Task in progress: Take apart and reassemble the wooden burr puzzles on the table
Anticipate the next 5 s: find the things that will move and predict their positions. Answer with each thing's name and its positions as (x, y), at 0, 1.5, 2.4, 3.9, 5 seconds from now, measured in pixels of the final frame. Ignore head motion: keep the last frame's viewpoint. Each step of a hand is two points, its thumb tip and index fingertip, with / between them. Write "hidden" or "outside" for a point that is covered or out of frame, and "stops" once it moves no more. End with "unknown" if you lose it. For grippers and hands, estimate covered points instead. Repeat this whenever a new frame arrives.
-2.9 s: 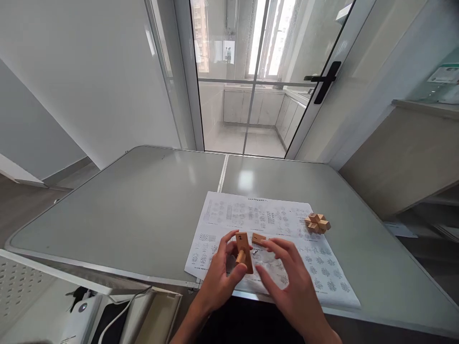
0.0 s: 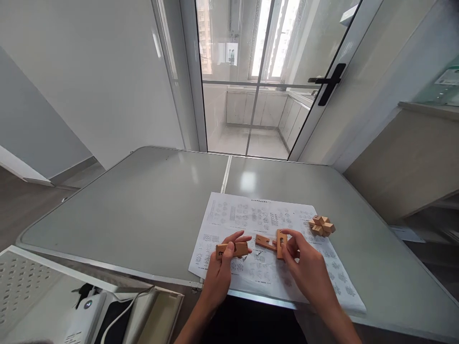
flat brown wooden piece with closed slot: (281, 245) (273, 231) hidden hidden (229, 201)
flat brown notched wooden piece with dark mark: (232, 250) (281, 252) hidden hidden (223, 215)
left hand: (233, 239)/(245, 232) (286, 259)/(270, 257) (299, 266)/(294, 233) (242, 209)/(245, 198) (263, 241)/(270, 235)
right hand: (282, 242)/(280, 234) (285, 229)/(279, 231) (291, 226)/(283, 223) (290, 227)/(286, 222) (302, 220)/(319, 208)

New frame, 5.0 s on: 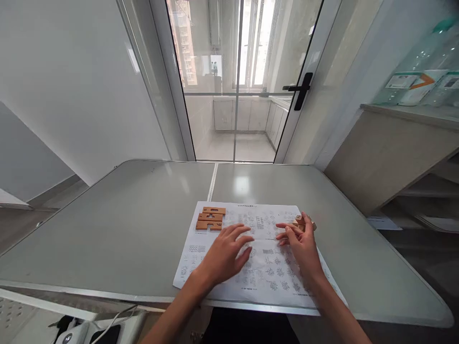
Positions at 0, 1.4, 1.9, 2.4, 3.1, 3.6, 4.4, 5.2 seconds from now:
light wooden notched burr bar: (301, 225) (286, 217) (283, 220) (279, 223) (270, 233) (259, 242) (241, 266) (238, 265)
light wooden notched burr bar: (301, 225) (286, 217) (283, 220) (279, 223) (270, 233) (259, 242) (242, 265) (239, 264)
light wooden burr bar with dark mark: (301, 225) (286, 217) (283, 220) (279, 223) (270, 233) (259, 242) (241, 265) (238, 265)
left hand: (249, 248)/(255, 242) (244, 267)/(250, 265) (243, 267)/(251, 265) (244, 267)/(251, 265) (245, 267)/(251, 265) (244, 265)/(247, 256) (254, 287)/(241, 258) (253, 282)/(242, 253)
right hand: (285, 224)/(301, 210) (280, 226)/(286, 210) unknown

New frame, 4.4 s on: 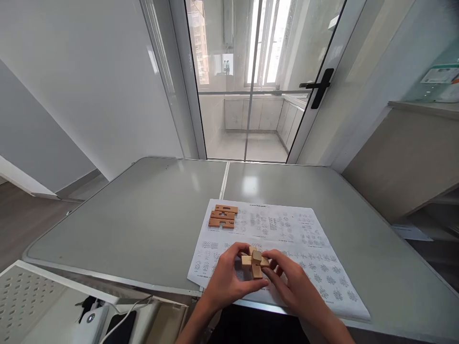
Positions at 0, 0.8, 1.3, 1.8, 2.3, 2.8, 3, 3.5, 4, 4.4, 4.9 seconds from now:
light wooden notched burr bar: (255, 263) (252, 261) (253, 265) (253, 266) (254, 268) (255, 269) (254, 268) (253, 263) (246, 261) (246, 256) (247, 260)
left hand: (268, 285)/(255, 255) (267, 279)/(255, 250) (266, 283)/(255, 253) (265, 283)/(256, 255) (269, 292)/(256, 256) (271, 295)/(258, 257) (269, 291)/(256, 255) (265, 288)/(261, 254) (270, 299)/(262, 253) (254, 260)/(260, 248) (249, 251)/(259, 246)
right hand: (265, 268)/(260, 261) (264, 268)/(259, 260) (260, 270)/(259, 268) (260, 269)/(258, 270) (268, 275)/(254, 269) (271, 276)/(258, 271) (271, 277)/(261, 271) (268, 284)/(262, 270) (263, 277)/(260, 265) (259, 273)/(254, 257) (258, 268)/(257, 257)

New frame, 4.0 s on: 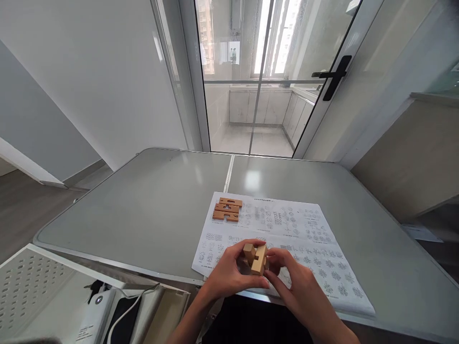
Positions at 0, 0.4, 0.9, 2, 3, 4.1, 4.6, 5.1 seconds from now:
light wooden notched burr bar: (250, 253) (250, 249) (251, 252) (247, 252) (248, 256) (250, 252) (261, 254) (263, 255)
light wooden notched burr bar: (259, 260) (262, 260) (265, 258) (273, 255) hidden (269, 255) stops
light wooden burr bar with dark mark: (255, 260) (256, 256) (256, 257) (253, 248) (257, 254) (278, 270) (277, 265) (278, 262)
left hand: (274, 291)/(266, 246) (258, 252)/(265, 241) (253, 244)/(263, 239) (246, 238)/(252, 242) (252, 245)/(251, 235) (253, 244)/(253, 233) (268, 245)/(272, 237) (282, 289)/(284, 241)
right hand: (267, 269)/(264, 258) (262, 265)/(259, 249) (262, 261)/(261, 250) (275, 246)/(279, 266) (258, 256)/(257, 262) (287, 255)/(285, 265) (283, 250)/(281, 256) (286, 251)/(283, 254)

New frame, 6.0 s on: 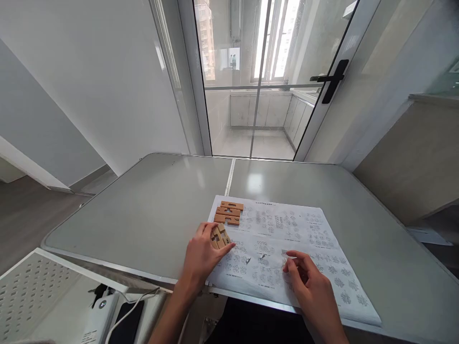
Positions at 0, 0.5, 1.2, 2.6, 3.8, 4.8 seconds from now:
light wooden notched burr bar: (214, 239) (213, 224) stops
light wooden notched burr bar: (219, 237) (217, 221) stops
light wooden burr bar with dark mark: (224, 235) (221, 219) stops
left hand: (232, 243)/(221, 227) (228, 224)/(216, 214) (209, 242)/(205, 232) (208, 242)/(208, 237) (207, 241)/(207, 235) (218, 242)/(220, 235)

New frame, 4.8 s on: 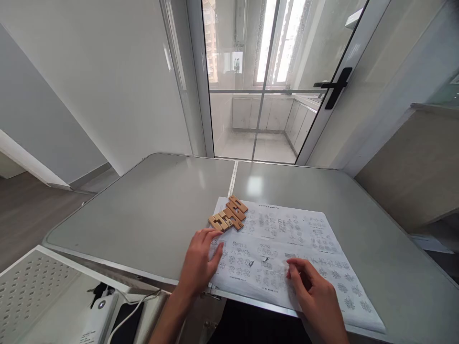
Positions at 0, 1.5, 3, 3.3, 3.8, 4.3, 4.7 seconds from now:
flat brown wooden piece with closed slot: (239, 204) (243, 204) (275, 248) (274, 248) (274, 248) (277, 254) (277, 255)
flat brown wooden piece with side notch: (236, 211) (233, 207) (264, 246) (264, 250) stops
flat brown notched wooden piece with dark mark: (233, 219) hidden (255, 257) (255, 255) (253, 251) (244, 248) (241, 247)
left hand: (222, 243)/(224, 236) (267, 229)/(258, 211) (270, 274)/(263, 230) (268, 271)/(263, 230) (270, 273)/(259, 227) (242, 261)/(249, 233) (240, 251)/(237, 247)
right hand: (291, 266)/(288, 266) (290, 266)/(287, 266) (291, 265)/(286, 265) (286, 265)/(282, 260) (278, 266)/(275, 255) (276, 266)/(280, 267) (277, 265)/(283, 267)

